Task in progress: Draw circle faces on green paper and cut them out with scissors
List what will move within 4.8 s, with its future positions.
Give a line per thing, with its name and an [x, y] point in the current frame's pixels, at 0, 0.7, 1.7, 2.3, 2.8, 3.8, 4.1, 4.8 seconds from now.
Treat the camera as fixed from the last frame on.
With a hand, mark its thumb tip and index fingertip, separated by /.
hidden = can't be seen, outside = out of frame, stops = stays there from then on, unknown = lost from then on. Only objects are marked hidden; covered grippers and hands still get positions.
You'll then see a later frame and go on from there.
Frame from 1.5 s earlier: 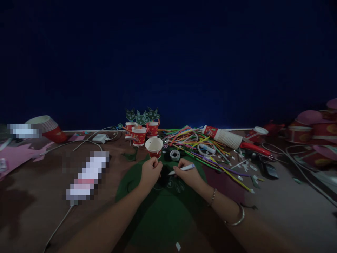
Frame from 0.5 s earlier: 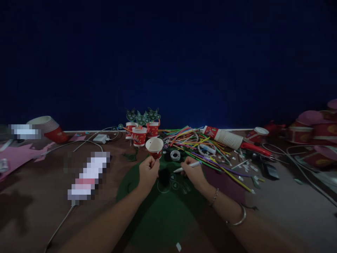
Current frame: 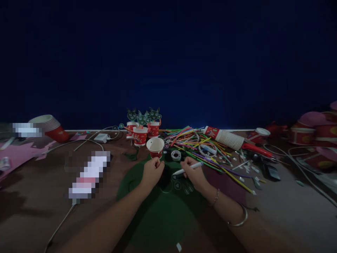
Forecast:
white marker pen: [187, 168] [178, 178] [177, 178] [178, 178] [179, 177] [179, 179] [178, 179] [183, 172]
left hand: [163, 162]/[157, 169] [151, 153]/[154, 167] stops
right hand: [180, 163]/[185, 168] [170, 178]/[175, 178] [170, 179]/[175, 179] [170, 177]/[176, 178] [172, 176]/[177, 177] [172, 178]/[177, 179] [171, 179]/[175, 179] [176, 168]/[182, 172]

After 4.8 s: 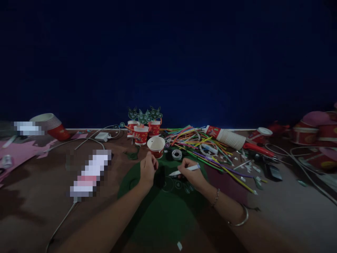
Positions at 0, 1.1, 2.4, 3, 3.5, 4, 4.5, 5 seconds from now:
right hand: [176, 167]/[182, 171] [175, 172]/[180, 174] [179, 172]/[183, 173] [176, 172]/[180, 174] [174, 167]/[180, 171] [175, 169]/[179, 172] [175, 173]/[181, 175] [174, 175]/[180, 177]

